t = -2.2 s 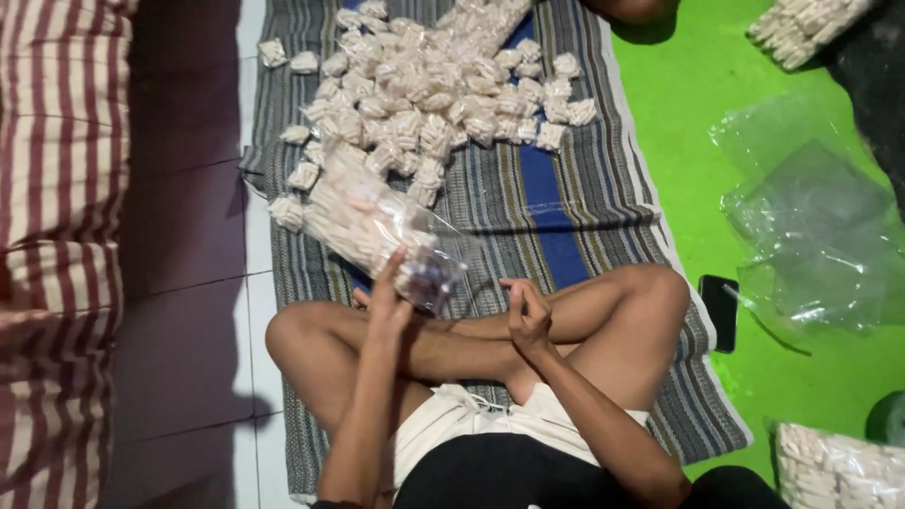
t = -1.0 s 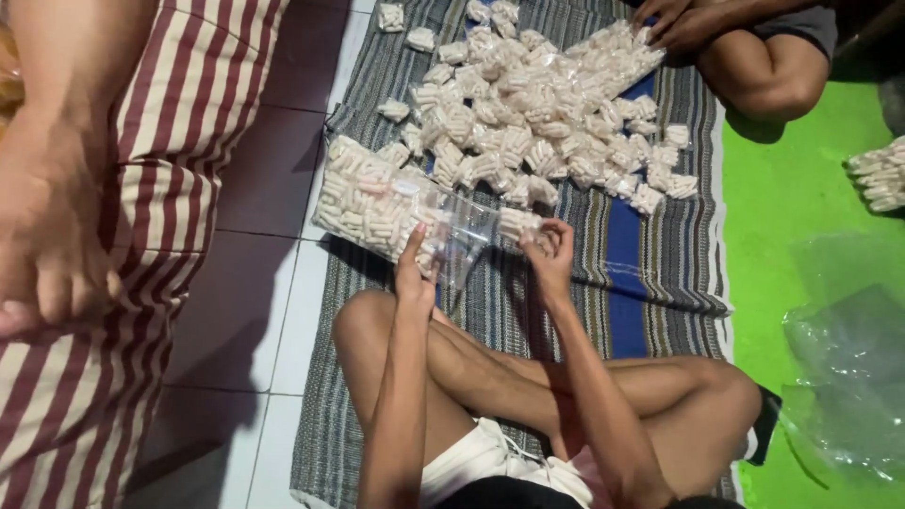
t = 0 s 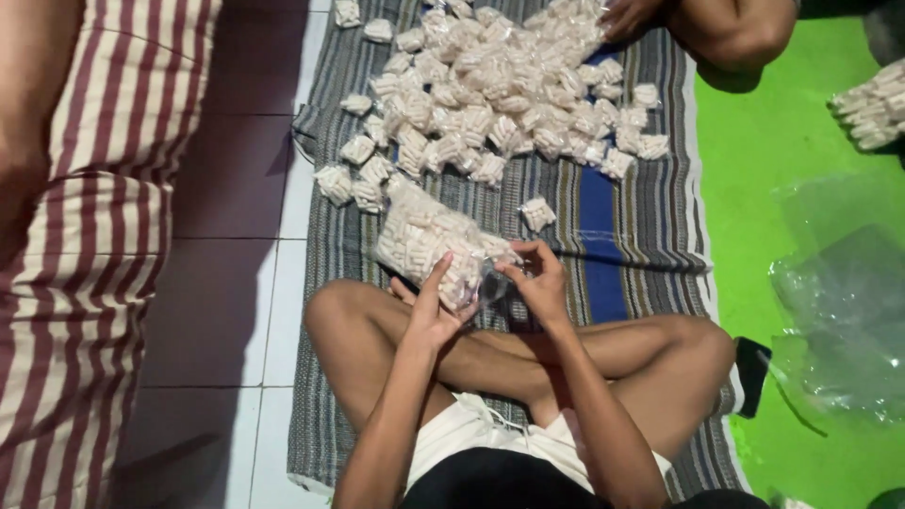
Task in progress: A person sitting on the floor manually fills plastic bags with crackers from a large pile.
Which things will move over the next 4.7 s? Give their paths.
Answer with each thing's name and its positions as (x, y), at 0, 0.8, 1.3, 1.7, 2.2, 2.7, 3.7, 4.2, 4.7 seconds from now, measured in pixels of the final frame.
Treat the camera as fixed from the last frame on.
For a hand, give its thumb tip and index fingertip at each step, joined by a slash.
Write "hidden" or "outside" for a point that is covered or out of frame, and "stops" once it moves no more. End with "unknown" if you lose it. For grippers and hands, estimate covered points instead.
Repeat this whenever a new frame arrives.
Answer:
clear plastic bag filled with cracker packets: (436, 247) (478, 287) (466, 282) (460, 279) (459, 281) (462, 282) (481, 293) (497, 285) (496, 294)
small cracker packet: (496, 252) (533, 301) hidden hidden hidden hidden hidden hidden hidden
left hand: (451, 250)/(455, 269) (509, 317)/(431, 264) (519, 311)/(511, 282) (514, 316)/(506, 296) (510, 330)/(510, 296) (505, 326)/(512, 296) (452, 300)/(483, 266) (502, 307)/(480, 213) (491, 277)/(487, 268)
right hand: (496, 269)/(514, 251) (528, 318)/(548, 312) (528, 324)/(528, 301) (526, 334)/(530, 307) (522, 339)/(523, 314) (525, 343)/(525, 317) (506, 350)/(565, 256) (523, 310)/(524, 266) (524, 301)/(527, 279)

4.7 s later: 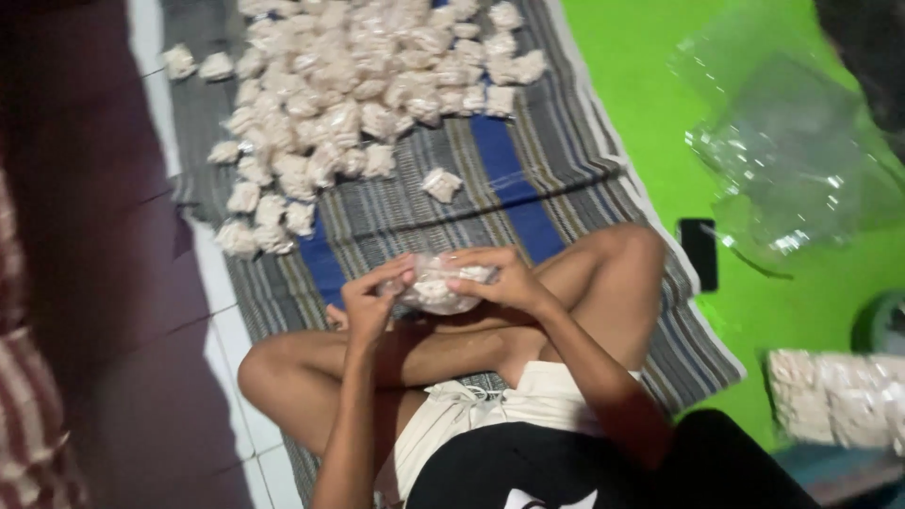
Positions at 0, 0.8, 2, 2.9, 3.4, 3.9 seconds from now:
clear plastic bag filled with cracker packets: (438, 284) (728, 96) outside hidden hidden outside
left hand: (415, 276)/(408, 269) (571, 213)/(551, 185) (565, 249)/(534, 208) (571, 243)/(538, 208) stops
right hand: (450, 290)/(445, 267) (759, 72)/(786, 62) outside unknown

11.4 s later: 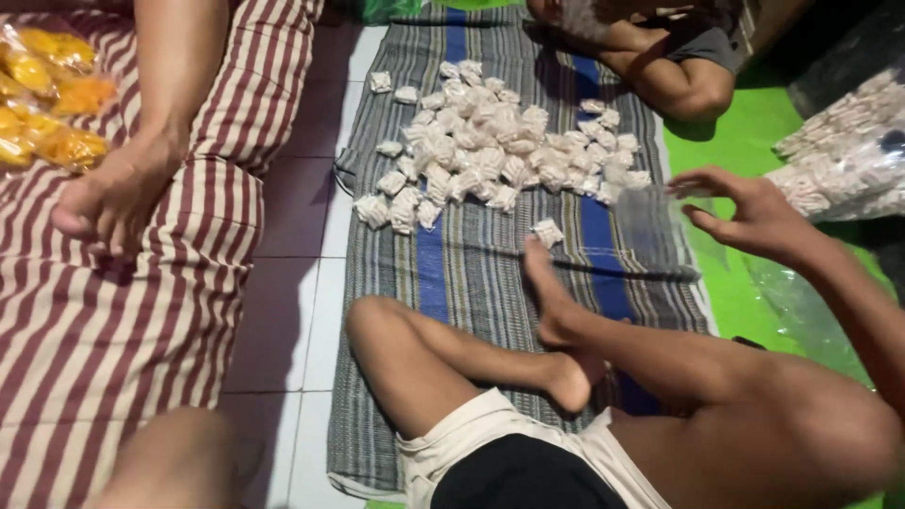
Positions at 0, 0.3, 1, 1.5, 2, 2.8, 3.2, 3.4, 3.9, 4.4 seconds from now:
clear plastic bag: (653, 229) (532, 255) (532, 295) (560, 281) (531, 259) (509, 240) (562, 224) (573, 223) (509, 251) (457, 268)
small cracker packet: (546, 233) (546, 233) (546, 233) (546, 233) (546, 233) (546, 233) (546, 233) (546, 233) (546, 233) (540, 258)
left hand: (462, 306)/(374, 82) (525, 253)/(485, 156) (448, 268)/(428, 246) (504, 258)/(475, 192) (482, 188)/(474, 180) (397, 168)/(395, 171) (489, 253)/(455, 183) (492, 237)/(490, 219) (439, 223)/(430, 209) (482, 321)/(484, 309)
right hand: (694, 220)/(674, 187) (599, 239)/(566, 217) (567, 216)/(565, 192) (555, 230)/(544, 152) (561, 238)/(554, 217) (599, 198)/(597, 195) (625, 186)/(615, 180) (619, 182)/(608, 174) (559, 219)/(555, 221) (545, 278)/(542, 267)

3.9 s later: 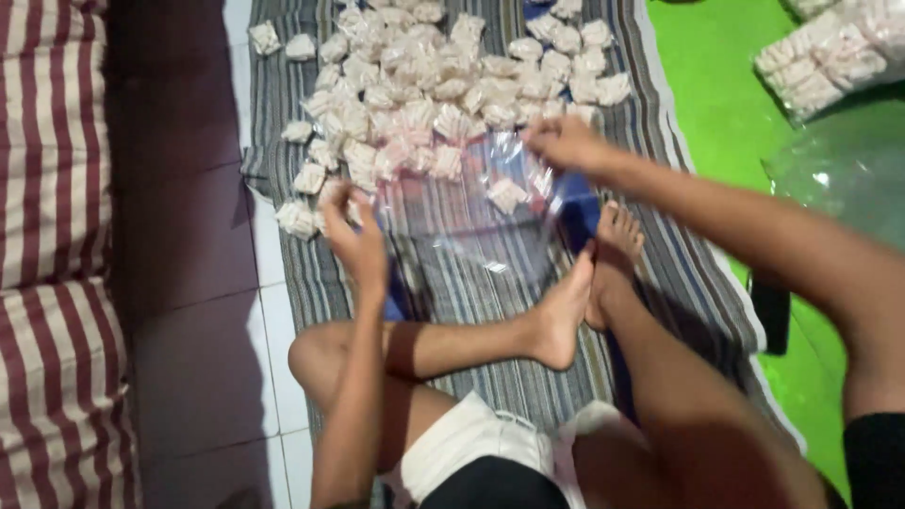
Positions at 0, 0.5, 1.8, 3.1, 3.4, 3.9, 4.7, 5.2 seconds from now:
clear plastic bag: (467, 205) (423, 219) (465, 216) (481, 223) (534, 223) (490, 205) (524, 248) (525, 245)
small cracker packet: (506, 195) (511, 196) (525, 252) (564, 241) (531, 247) (506, 225) (489, 258) (464, 256)
left hand: (370, 196)/(355, 179) (462, 273)/(462, 261) (497, 269)/(500, 246) (503, 245)/(504, 230) (540, 253)/(542, 244) (570, 264)/(572, 255) (441, 260)/(432, 248) (488, 256)/(468, 243)
right hand: (525, 145)/(523, 146) (529, 206)/(524, 193) (505, 252)/(504, 243) (554, 257)/(548, 221) (530, 267)/(527, 235) (530, 227)/(541, 212) (496, 259)/(495, 232) (489, 266)/(483, 243)

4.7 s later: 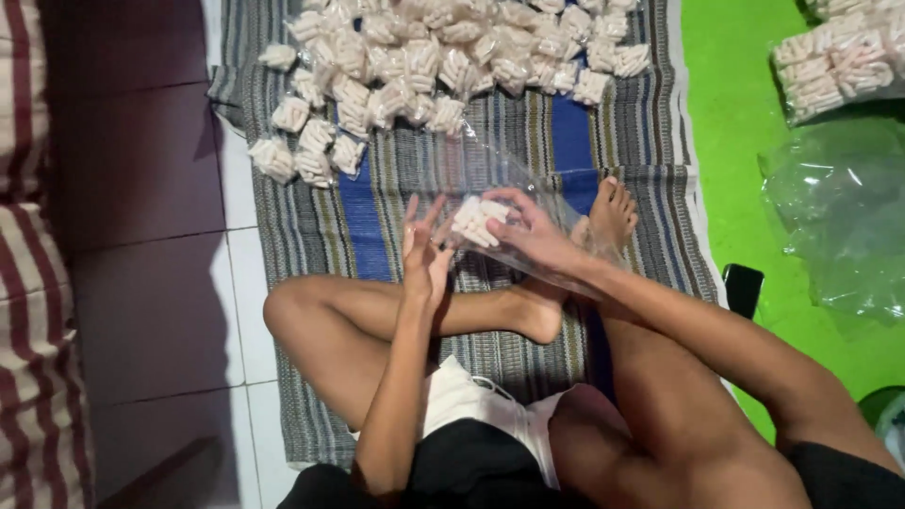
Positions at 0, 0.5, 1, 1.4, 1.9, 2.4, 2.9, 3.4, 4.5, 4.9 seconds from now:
clear plastic bag: (516, 212) (509, 209) (463, 206) (334, 224) (390, 217) (372, 221) (327, 186) stops
small cracker packet: (479, 221) (446, 216) (410, 220) (248, 248) (316, 236) (305, 227) (282, 209) stops
small cracker packet: (447, 116) (447, 116) (447, 116) (447, 116) (445, 133) (512, 214) (486, 227) stops
left hand: (427, 219)/(411, 198) (478, 218)/(455, 199) (404, 213)/(403, 208) (229, 242)/(244, 236) (305, 232)/(316, 222) (330, 211)/(293, 239) (365, 198)/(290, 194) (524, 328)/(548, 204) (568, 225)/(595, 213) (595, 342)/(586, 219)
right hand: (485, 221)/(486, 189) (476, 227)/(473, 201) (472, 260)/(451, 224) (541, 255)/(545, 238) (450, 161)/(459, 135) (522, 209)/(509, 201) (556, 213)/(560, 191) (579, 158)/(593, 167) (616, 164)/(629, 168) (621, 183)/(625, 189)

